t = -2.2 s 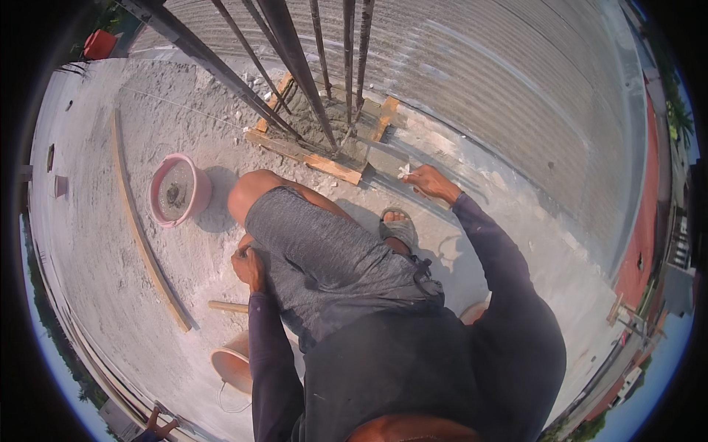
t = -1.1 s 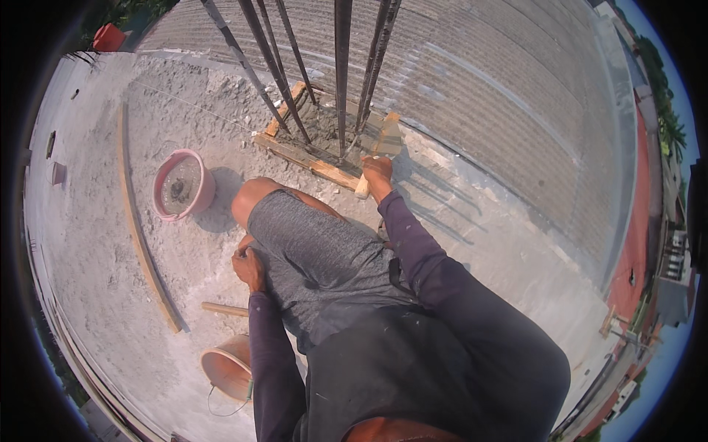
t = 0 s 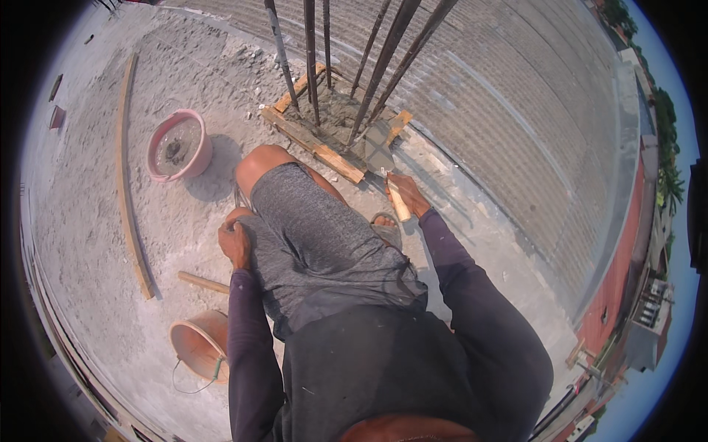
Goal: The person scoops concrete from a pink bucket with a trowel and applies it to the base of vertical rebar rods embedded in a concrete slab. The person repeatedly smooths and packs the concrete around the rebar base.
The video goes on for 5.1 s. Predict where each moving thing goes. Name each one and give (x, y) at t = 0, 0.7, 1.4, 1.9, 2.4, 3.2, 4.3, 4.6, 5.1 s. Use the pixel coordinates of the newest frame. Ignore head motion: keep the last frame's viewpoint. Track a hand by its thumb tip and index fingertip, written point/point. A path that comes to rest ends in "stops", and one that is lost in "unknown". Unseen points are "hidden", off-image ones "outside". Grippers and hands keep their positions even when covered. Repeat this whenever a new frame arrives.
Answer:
steel trowel with wooden handle: (384, 171) (391, 182) (409, 156) (388, 176) (402, 179) (394, 185) (382, 182) (409, 184) (396, 186)
right hand: (391, 172)/(388, 182) (400, 196)/(405, 198) (424, 173)/(430, 167) (393, 185)/(397, 193) (405, 196)/(412, 194) (396, 205)/(407, 201) (383, 198)/(389, 193) (412, 197)/(421, 197) (407, 187)/(409, 192)

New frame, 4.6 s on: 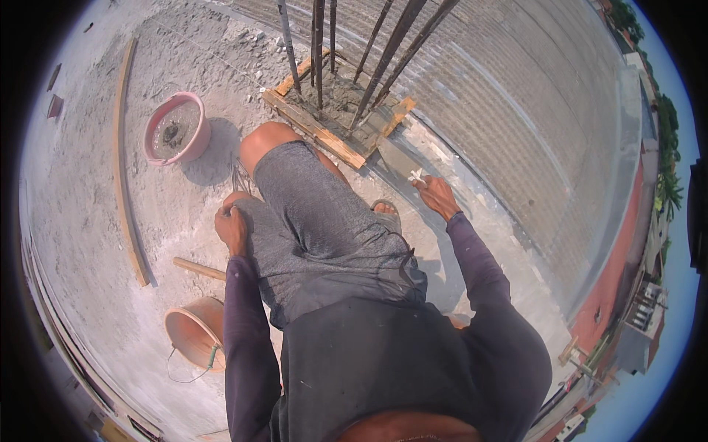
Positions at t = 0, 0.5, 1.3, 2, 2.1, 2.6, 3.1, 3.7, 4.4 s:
steel trowel with wooden handle: (409, 171) (396, 172) (439, 173) (497, 191) (494, 216) (271, 146) (137, 82) (91, 202) (79, 111)
left hand: (234, 208)/(229, 205) (233, 208)/(229, 207) (256, 234)/(239, 225) (263, 424)/(268, 412) (246, 429)/(254, 420) (74, 300)/(82, 309) unknown
right hand: (412, 184)/(421, 184) (408, 174)/(409, 179) (439, 192)/(451, 190) (533, 250)/(545, 230) (509, 278)/(527, 266) (261, 197)/(316, 191) (111, 100)/(136, 115) (69, 206)/(78, 227) (69, 101)/(69, 127)

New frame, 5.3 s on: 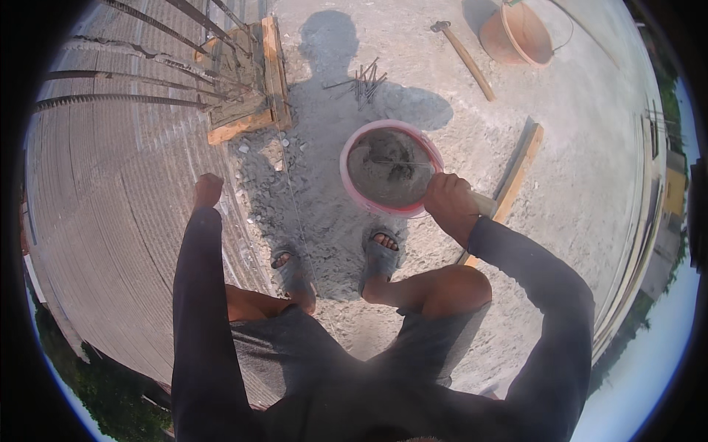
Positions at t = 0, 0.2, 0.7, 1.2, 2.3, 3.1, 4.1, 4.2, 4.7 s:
steel trowel with wooden handle: (426, 171) (404, 177) (405, 184) (449, 187) (211, 139) (221, 144) (444, 163) (423, 173) (436, 202)
left hand: (221, 178)/(216, 180) (197, 135)/(198, 138) (206, 105)/(217, 104) (192, 101)/(210, 96) (182, 107)/(209, 92) (187, 107)/(208, 94) (220, 113)/(210, 98) (219, 111)/(211, 98) (226, 111)/(215, 101)
right hand: (436, 191)/(442, 184) (426, 198)/(437, 197) (422, 197)/(430, 214) (452, 210)/(456, 220) (215, 126)/(214, 143) (224, 137)/(226, 149) (449, 193)/(459, 193) (434, 193)/(446, 197) (444, 215)/(449, 227)

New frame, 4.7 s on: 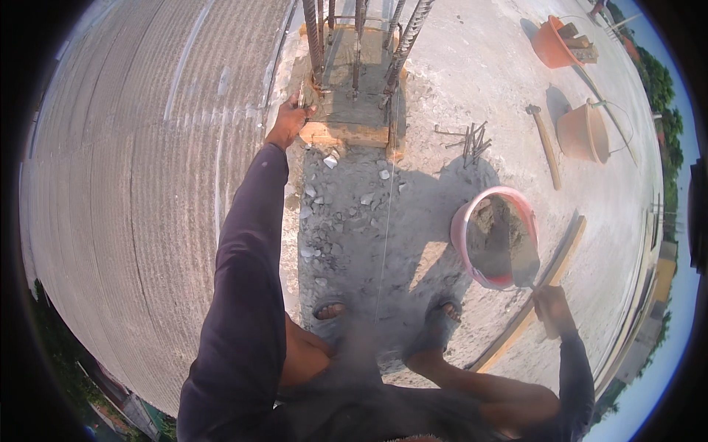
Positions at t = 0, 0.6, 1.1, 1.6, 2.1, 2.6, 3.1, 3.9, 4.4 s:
steel trowel with wooden handle: (528, 276) (403, 125) (370, 155) (439, 130) (441, 103) (450, 91) (383, 160) (366, 158) (334, 155)
left hand: (318, 108)/(301, 93) (293, 90)/(307, 99) (318, 125)/(307, 116) (319, 129)/(316, 128) (321, 129)/(315, 133) (320, 133)/(320, 129) (321, 130)/(319, 129) (320, 130)/(321, 126) (299, 111)/(311, 118)
right hand: (535, 290)/(534, 302) (403, 162)/(418, 154) (370, 172)/(384, 172) (418, 169)/(424, 170) (402, 119)/(410, 119) (410, 118)/(417, 122) (382, 181)/(396, 193) (377, 163)/(388, 183) (334, 164)/(344, 183)

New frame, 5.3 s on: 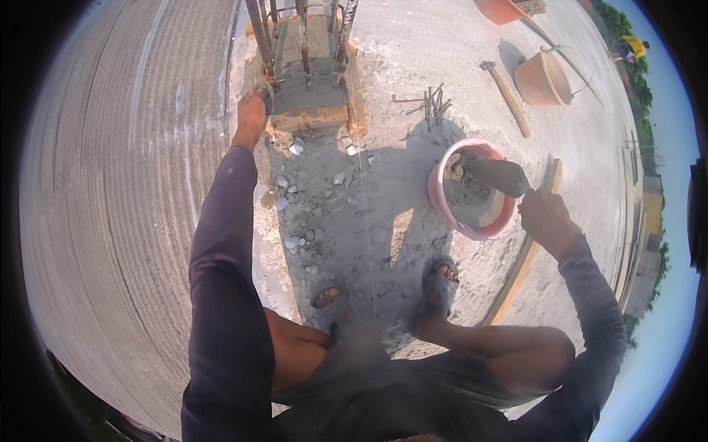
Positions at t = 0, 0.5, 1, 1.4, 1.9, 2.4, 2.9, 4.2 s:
steel trowel with wooden handle: (510, 182) (496, 207) (510, 196) (482, 73) (388, 81) (382, 87) (387, 88) (373, 80)
left hand: (262, 90)/(257, 88) (230, 74)/(226, 75) unknown
right hand: (525, 212)/(528, 214) (508, 234)/(510, 235) (524, 217)/(526, 228) (472, 118)/(466, 121) (369, 114)/(384, 118) (380, 121)/(393, 120) (373, 125)/(378, 131) (389, 83)/(391, 89)

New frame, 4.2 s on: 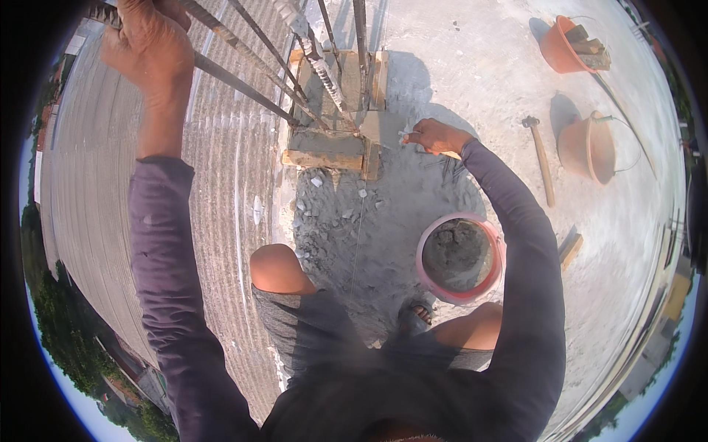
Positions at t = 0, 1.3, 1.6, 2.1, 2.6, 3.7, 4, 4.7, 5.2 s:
steel trowel with wooden handle: (396, 131) (408, 143) (413, 136) (429, 180) (377, 163) (353, 149) (352, 140) (353, 143) (348, 137)
right hand: (408, 139)/(413, 141) (418, 142)/(435, 153) (424, 136)/(444, 144) (437, 216)/(427, 213) (374, 198)/(392, 180) (358, 161)/(371, 154) (355, 157)/(372, 144) (364, 156)/(376, 145) (354, 150)/(364, 144)

